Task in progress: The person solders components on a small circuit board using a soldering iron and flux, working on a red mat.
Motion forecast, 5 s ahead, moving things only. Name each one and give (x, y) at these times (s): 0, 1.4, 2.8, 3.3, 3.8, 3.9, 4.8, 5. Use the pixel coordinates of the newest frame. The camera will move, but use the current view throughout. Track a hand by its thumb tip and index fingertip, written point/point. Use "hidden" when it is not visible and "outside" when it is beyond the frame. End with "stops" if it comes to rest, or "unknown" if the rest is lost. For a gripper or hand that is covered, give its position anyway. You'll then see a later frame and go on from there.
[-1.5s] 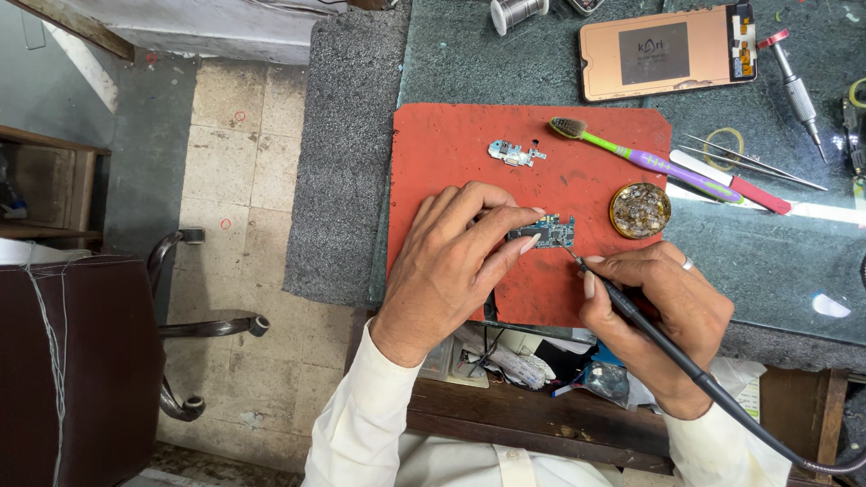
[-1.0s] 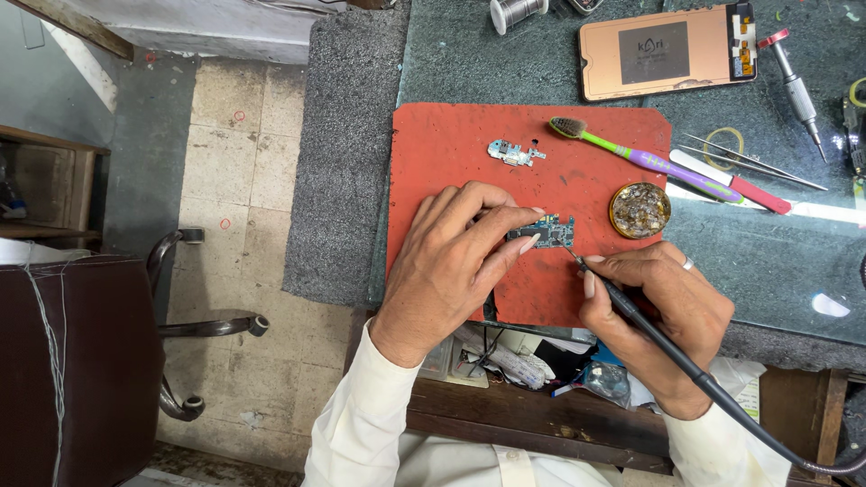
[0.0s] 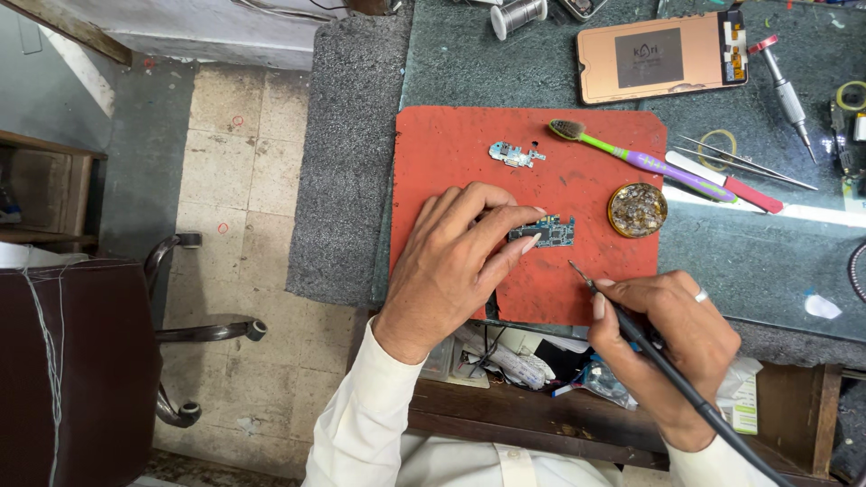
right hand: (600, 300)/(613, 296) (594, 357)/(595, 340) (696, 239)/(706, 233) (683, 226)/(688, 223) (646, 264)/(653, 256) (617, 271)/(626, 262) (598, 269)/(607, 253) (596, 269)/(606, 253)

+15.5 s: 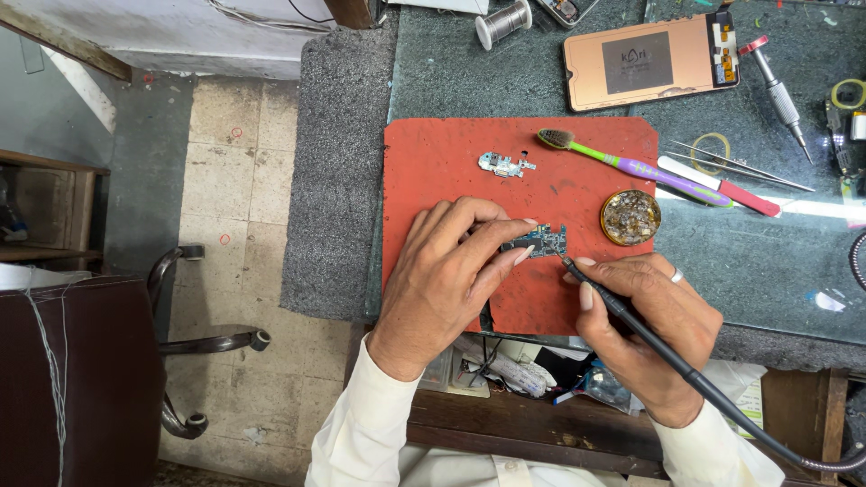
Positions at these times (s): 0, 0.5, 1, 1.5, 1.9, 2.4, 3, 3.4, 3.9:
right hand: (583, 281)/(587, 266) (585, 282)/(589, 264) (585, 284)/(589, 265) (586, 283)/(590, 264) (588, 285)/(591, 266) (599, 281)/(603, 261) (597, 280)/(600, 261) (614, 282)/(619, 265) (606, 296)/(621, 281)

